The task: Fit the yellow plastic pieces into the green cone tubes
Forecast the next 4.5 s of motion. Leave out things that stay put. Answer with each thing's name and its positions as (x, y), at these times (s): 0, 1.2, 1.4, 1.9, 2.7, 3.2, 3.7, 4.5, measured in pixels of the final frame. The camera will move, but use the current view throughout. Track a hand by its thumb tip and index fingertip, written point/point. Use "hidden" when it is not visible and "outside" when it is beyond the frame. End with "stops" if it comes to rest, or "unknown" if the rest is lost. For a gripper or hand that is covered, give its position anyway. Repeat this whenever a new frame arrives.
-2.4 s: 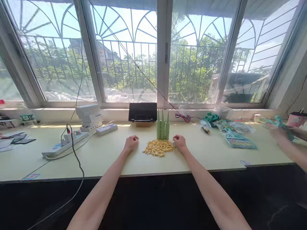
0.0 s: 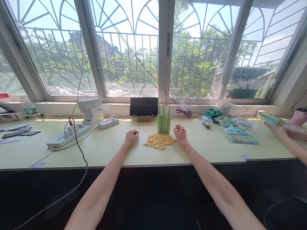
green cone tube: (169, 113) (171, 114) (171, 113) (177, 104) (183, 110) (175, 124) (158, 131) (158, 136)
left hand: (137, 135)/(139, 135) (138, 135)/(140, 135) (138, 135)/(140, 135) (138, 135)/(140, 135) (137, 134)/(140, 135) (137, 132)/(139, 133) (151, 132)/(150, 129) (155, 139)/(158, 135)
right hand: (175, 128)/(175, 127) (168, 118)/(169, 118) (168, 116)/(169, 117) (172, 105)/(173, 108) (178, 113)/(177, 115) (172, 126)/(172, 127) (159, 135)/(158, 131) (156, 140)/(156, 135)

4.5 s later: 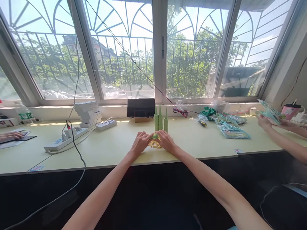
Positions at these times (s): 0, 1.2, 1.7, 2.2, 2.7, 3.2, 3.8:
green cone tube: (155, 136) (147, 131) (146, 131) (148, 132) (149, 134) (148, 134) hidden
left hand: (153, 139)/(155, 134) (147, 133)/(148, 131) (147, 134)/(147, 131) (150, 136)/(149, 132) stops
right hand: (154, 140)/(153, 135) (160, 146)/(158, 145) (159, 146)/(158, 148) (159, 145)/(159, 148) (160, 139)/(159, 141) (161, 135)/(161, 139) (155, 133)/(152, 134)

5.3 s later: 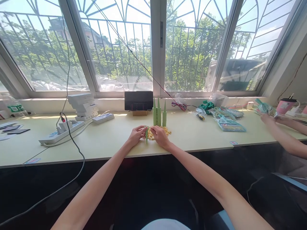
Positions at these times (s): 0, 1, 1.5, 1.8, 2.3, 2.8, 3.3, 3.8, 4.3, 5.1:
right hand: (151, 129)/(149, 131) (152, 129)/(149, 131) (152, 129)/(150, 130) (152, 130)/(150, 130) (152, 130)/(150, 131) (151, 130)/(152, 134) stops

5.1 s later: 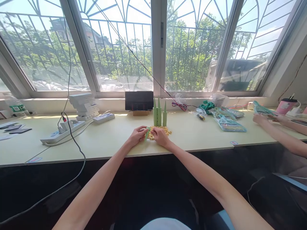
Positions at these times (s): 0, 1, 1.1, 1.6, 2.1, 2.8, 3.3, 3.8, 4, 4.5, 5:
right hand: (152, 131)/(154, 135) (151, 131)/(153, 135) (151, 131)/(153, 135) (150, 130)/(153, 135) (149, 131)/(152, 135) (150, 130)/(149, 127) (150, 132)/(149, 132) stops

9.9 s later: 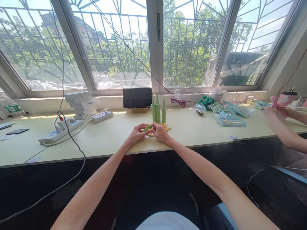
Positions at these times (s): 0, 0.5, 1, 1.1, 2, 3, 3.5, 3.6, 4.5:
green cone tube: (148, 128) (148, 128) (150, 126) (149, 126) (148, 132) (145, 136) (145, 136) (145, 136) (137, 129)
left hand: (151, 131)/(150, 126) (151, 131)/(150, 126) (150, 129)/(150, 122) (150, 129)/(150, 122) (150, 128)/(152, 126) (151, 130)/(153, 127) (151, 130)/(153, 127) (151, 130)/(153, 127) (139, 125)/(138, 125)
right hand: (150, 129)/(150, 129) (149, 129)/(151, 129) (153, 127)/(151, 122) (154, 126)/(152, 122) (150, 126)/(150, 127) (149, 129)/(150, 132) stops

